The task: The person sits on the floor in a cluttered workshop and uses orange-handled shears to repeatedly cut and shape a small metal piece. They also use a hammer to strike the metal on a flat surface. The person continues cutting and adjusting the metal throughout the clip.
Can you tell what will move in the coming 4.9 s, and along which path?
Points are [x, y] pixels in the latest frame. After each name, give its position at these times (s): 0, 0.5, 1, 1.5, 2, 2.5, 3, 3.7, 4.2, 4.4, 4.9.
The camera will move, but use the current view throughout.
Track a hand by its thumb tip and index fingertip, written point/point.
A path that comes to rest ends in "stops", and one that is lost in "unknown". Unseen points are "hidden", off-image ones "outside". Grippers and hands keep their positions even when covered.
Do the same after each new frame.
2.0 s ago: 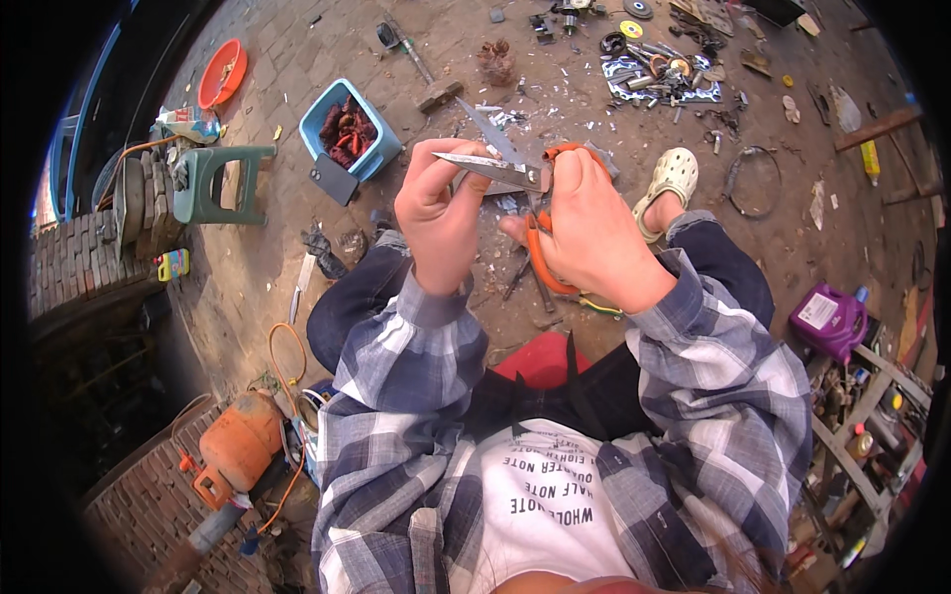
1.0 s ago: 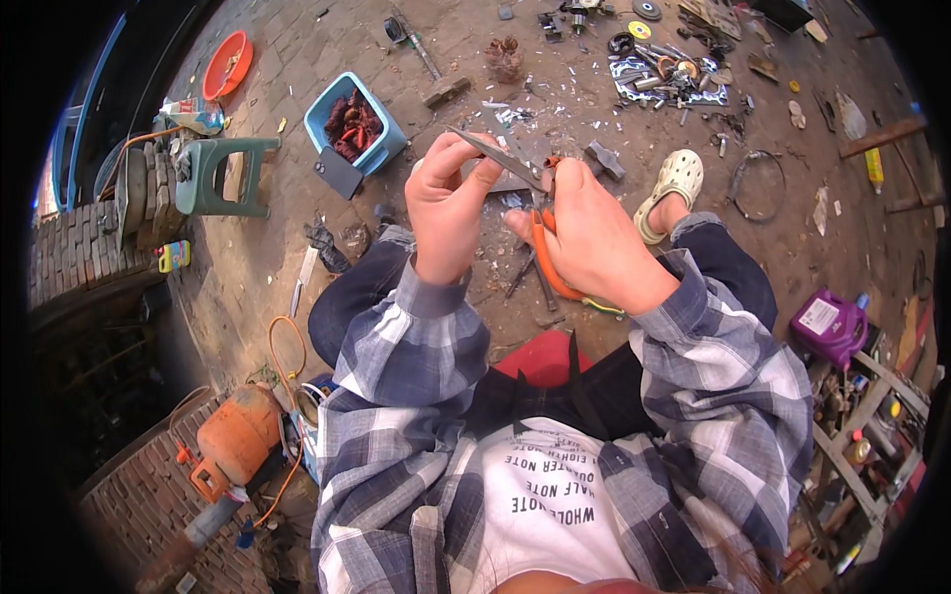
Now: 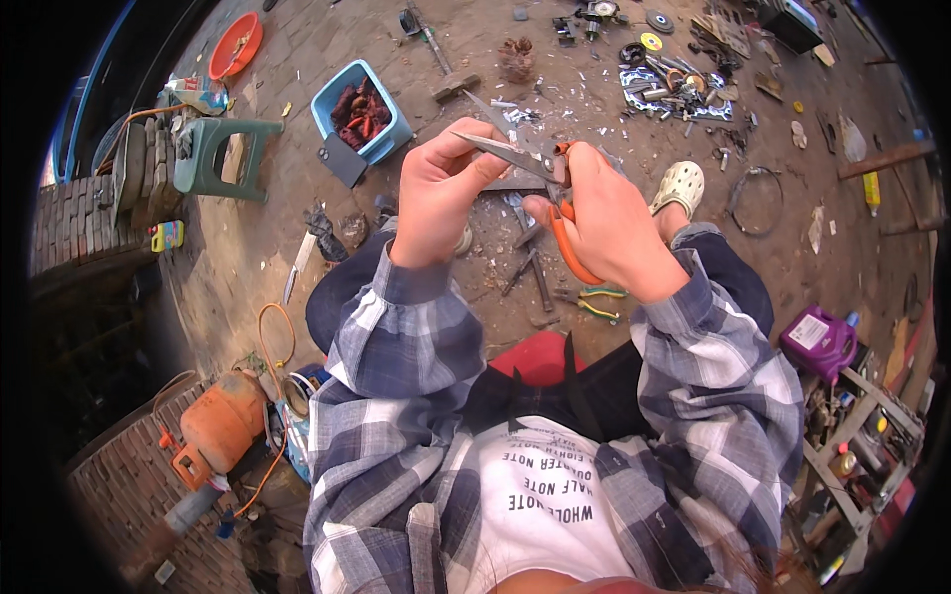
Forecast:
right hand: [528, 207]/[571, 176] [526, 207]/[569, 169] [529, 209]/[571, 166] [527, 207]/[574, 156] [526, 213]/[569, 185] [527, 209]/[573, 172] [522, 214]/[560, 178] [528, 203]/[565, 174] [526, 214]/[562, 192] [527, 220]/[565, 195] [516, 219]/[552, 184]

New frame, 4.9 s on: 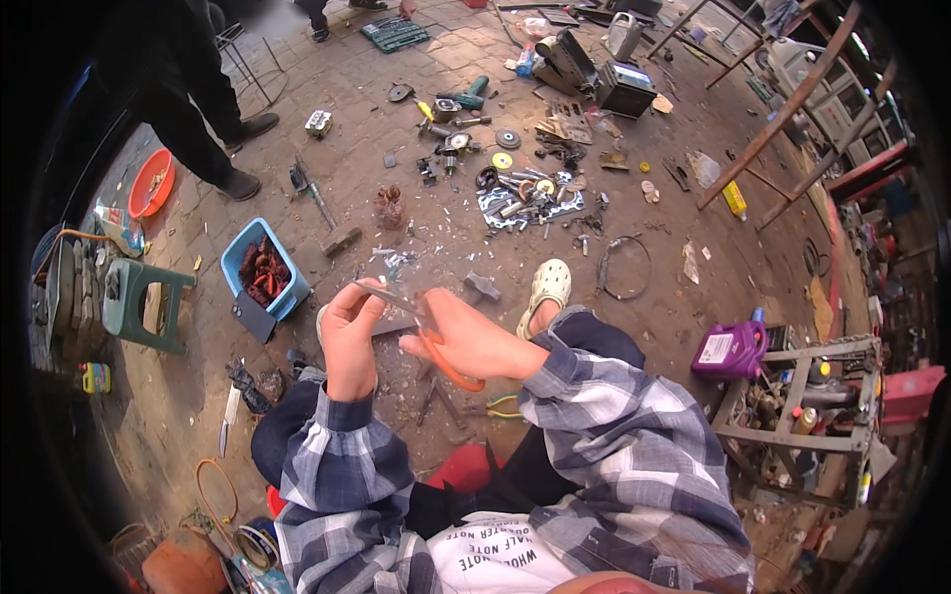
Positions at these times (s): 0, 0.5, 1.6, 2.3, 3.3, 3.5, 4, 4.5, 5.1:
orange-handled shears: [421, 319] [443, 211] [449, 217] [470, 231] [469, 247] [441, 268] [430, 283] [429, 292] [419, 281]
small metal piece: hidden [391, 234] hidden [414, 263] [408, 256] [395, 262] hidden hidden hidden
left hand: [379, 297]/[381, 283] [378, 238]/[380, 226] [419, 268]/[422, 260] [416, 281]/[421, 272] [405, 278]/[407, 262] [390, 277]/[391, 262] stops
right hand: [405, 347]/[429, 313] [417, 224]/[431, 225] [418, 259]/[432, 245] [424, 265]/[429, 257] [428, 284]/[461, 244] [421, 314]/[455, 254] [415, 327]/[443, 274] [412, 329]/[439, 287] [413, 309]/[438, 268]

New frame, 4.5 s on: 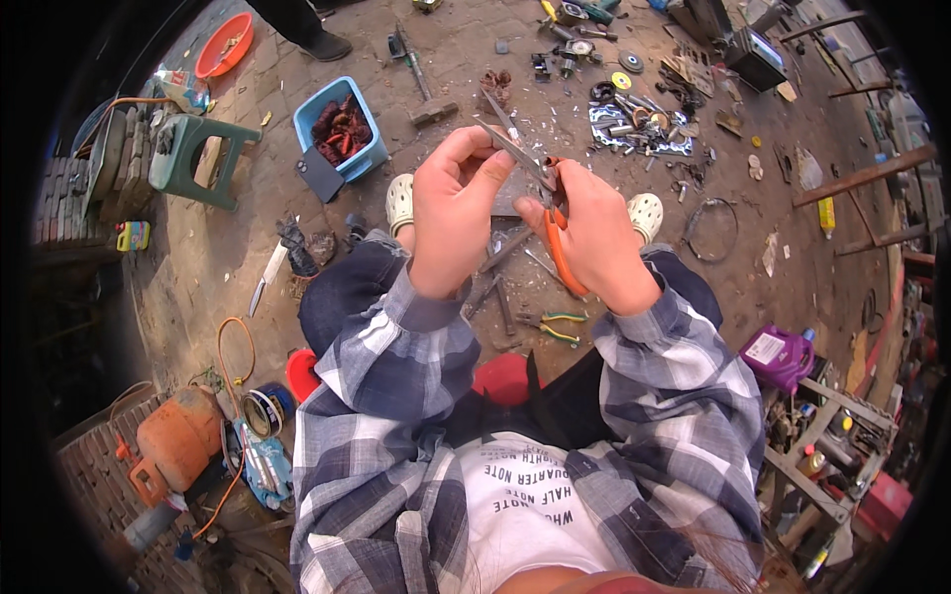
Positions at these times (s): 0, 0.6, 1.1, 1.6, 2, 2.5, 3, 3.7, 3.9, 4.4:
orange-handled shears: [545, 183] [538, 167] [552, 184] [625, 142] [623, 147] [615, 165] [625, 148] [554, 205] [552, 241] [505, 209]
small metal piece: hidden hidden hidden [533, 143] [561, 164] [558, 179] [542, 180] [494, 248] [472, 244] hidden
left hand: [508, 154]/[511, 143] [507, 154]/[509, 144] [510, 156]/[516, 143] [517, 154]/[521, 142] [549, 177]/[551, 170] [544, 183]/[559, 183] [530, 165]/[546, 170] [490, 252]/[491, 252] [470, 246]/[470, 245] [436, 209]/[466, 207]
right hand: [516, 218]/[557, 181] [523, 196]/[563, 161] [521, 212]/[556, 176] [577, 161]/[591, 156] [567, 174]/[584, 156] [558, 196]/[584, 181] [570, 171]/[588, 166] [552, 233]/[567, 227] [557, 265]/[570, 259] [510, 228]/[519, 218]

